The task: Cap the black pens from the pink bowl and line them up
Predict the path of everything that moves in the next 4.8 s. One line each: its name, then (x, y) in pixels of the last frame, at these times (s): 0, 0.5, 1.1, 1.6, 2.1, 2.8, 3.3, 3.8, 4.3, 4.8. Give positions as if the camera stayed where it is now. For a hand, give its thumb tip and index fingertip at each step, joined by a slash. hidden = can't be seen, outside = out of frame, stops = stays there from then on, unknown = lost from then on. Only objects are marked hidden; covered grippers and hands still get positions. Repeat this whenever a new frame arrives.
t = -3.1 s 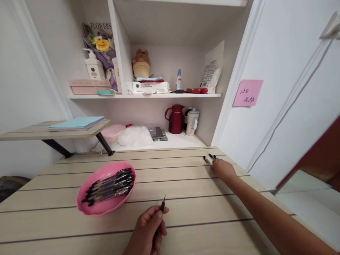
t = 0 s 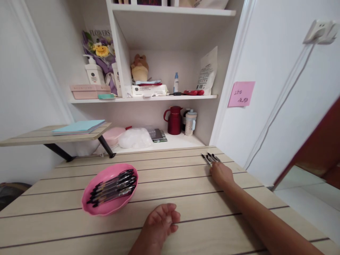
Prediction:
black gel pen: hidden hidden hidden hidden hidden hidden (178, 196) (179, 229) (172, 226) (171, 225)
clear pen cap with black clip: hidden hidden hidden hidden hidden hidden (181, 184) (200, 186) (186, 189) (187, 204)
left hand: (170, 216)/(174, 209) (171, 216)/(174, 210) (172, 217)/(174, 211) (174, 219)/(176, 212) (118, 189)/(123, 184) (115, 193)/(115, 189) (184, 205)/(186, 196) (184, 212)/(189, 207) (176, 202)/(180, 205) (175, 201)/(180, 208)
right hand: (213, 169)/(212, 170) (213, 168)/(214, 169) (215, 169)/(215, 170) (203, 190)/(204, 195) (172, 214)/(178, 225) (172, 216)/(178, 227) (175, 181)/(169, 190) (197, 170)/(197, 180) (175, 186)/(178, 193) (178, 186)/(174, 190)

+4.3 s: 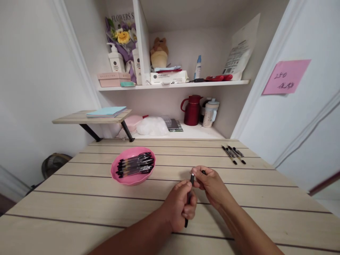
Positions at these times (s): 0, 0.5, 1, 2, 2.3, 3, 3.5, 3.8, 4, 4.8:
black gel pen: (189, 200) (189, 198) (189, 198) (186, 184) (189, 182) (218, 152) (221, 154) stops
clear pen cap with black clip: (204, 173) (204, 186) (206, 180) (203, 181) (204, 192) (210, 177) (214, 168) (200, 183) (199, 184) (201, 181)
left hand: (193, 182)/(196, 186) (192, 181)/(196, 189) (193, 182)/(196, 189) (183, 177)/(185, 171) (184, 176)/(185, 169) (192, 182)/(193, 179) (194, 177)/(195, 178) (198, 180)/(197, 185) (197, 181)/(195, 186) (194, 181)/(190, 180)
right hand: (193, 169)/(195, 176) (196, 169)/(191, 173) (196, 171)/(191, 171) (191, 182)/(194, 185) (198, 192)/(199, 199) (224, 157)/(224, 158) (208, 168)/(205, 167) (199, 188)/(193, 176) (197, 190)/(193, 177) (203, 185)/(198, 171)

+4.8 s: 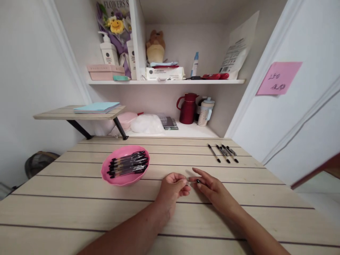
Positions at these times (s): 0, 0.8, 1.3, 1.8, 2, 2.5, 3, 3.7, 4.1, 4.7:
clear pen cap with black clip: (195, 181) (198, 186) (196, 181) (199, 177) (208, 172) hidden hidden hidden (218, 149) (218, 149)
left hand: (188, 181)/(185, 179) (194, 191)/(191, 185) (197, 190)/(191, 185) (201, 183)/(199, 178) (207, 180)/(208, 175) (227, 147)/(221, 145) (221, 143)/(216, 141) (225, 149)/(223, 146) (214, 144)/(216, 145) (211, 150)/(210, 151)
right hand: (198, 184)/(193, 170) (199, 176)/(198, 175) (194, 186)/(197, 190) (214, 186)/(217, 190) (223, 189)/(225, 190) (235, 176)/(233, 179) (234, 172)/(233, 173) (236, 166)/(232, 164) (237, 170)/(234, 173) (225, 154)/(225, 158)

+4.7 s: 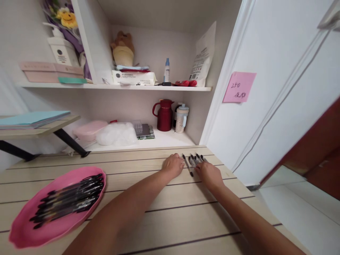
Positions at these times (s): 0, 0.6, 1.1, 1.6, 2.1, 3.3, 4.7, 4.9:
black gel pen: hidden hidden hidden hidden hidden hidden (133, 242) (141, 234)
left hand: (184, 164)/(183, 165) (184, 165)/(184, 166) (186, 166)/(184, 167) (186, 167)/(186, 166) (187, 167)/(187, 166) (150, 185)/(156, 175) (128, 252)/(129, 236) (147, 245)/(147, 237)
right hand: (197, 168)/(198, 172) (196, 167)/(197, 171) (202, 179)/(204, 186) (206, 191)/(206, 199) (194, 173)/(196, 175) (183, 237)/(185, 241) (140, 201)/(139, 198) (144, 195)/(145, 204)

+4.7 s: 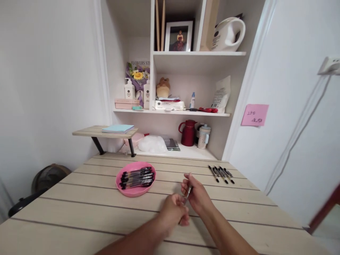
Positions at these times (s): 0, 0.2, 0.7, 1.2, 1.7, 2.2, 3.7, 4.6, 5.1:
black gel pen: (186, 197) (188, 198) (191, 201) (181, 206) (183, 197) (183, 196) hidden (172, 186) (173, 185)
clear pen cap with black clip: (190, 188) (190, 190) (202, 184) (199, 184) (195, 184) hidden (188, 192) (209, 194) (237, 193)
left hand: (184, 202)/(182, 196) (193, 204)/(191, 202) (192, 203)/(195, 204) (187, 195)/(189, 199) (185, 192)/(187, 198) (185, 192)/(188, 198) unknown
right hand: (190, 174)/(186, 177) (190, 175)/(189, 182) (205, 174)/(204, 181) (187, 181)/(189, 187) (188, 180)/(188, 185) (188, 181)/(187, 184) (180, 192)/(180, 195) (212, 198)/(206, 195) (240, 197)/(238, 194)

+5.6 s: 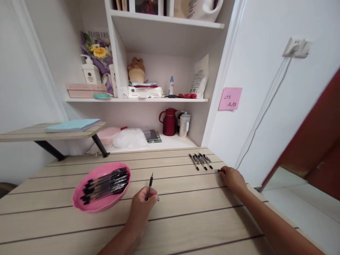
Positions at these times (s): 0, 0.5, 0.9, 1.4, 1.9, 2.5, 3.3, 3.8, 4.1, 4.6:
black gel pen: (149, 189) (150, 189) (152, 190) (188, 190) (189, 198) (185, 198) (185, 200) (201, 203) (222, 186) (228, 185)
clear pen cap with black clip: (220, 171) (220, 171) (225, 175) (227, 179) stops
small silver pen tip cone: (158, 200) (160, 200) (162, 201) (202, 206) (235, 190) (233, 186) (234, 187) (235, 189) (235, 189) hidden
left hand: (158, 196)/(156, 196) (159, 196)/(156, 197) (161, 197)/(159, 197) (200, 203)/(196, 200) (198, 208)/(196, 207) (193, 211)/(192, 211) (194, 207)/(193, 210) (203, 195)/(204, 195) (198, 208)/(197, 204) (191, 232)/(194, 223)
right hand: (222, 173)/(221, 173) (222, 172)/(222, 174) (227, 176)/(228, 177) (203, 211)/(202, 208) (236, 193)/(235, 195) (236, 187)/(236, 190) (236, 189)/(236, 191) (203, 214)/(206, 221) (230, 197)/(231, 203) (234, 195)/(238, 202)

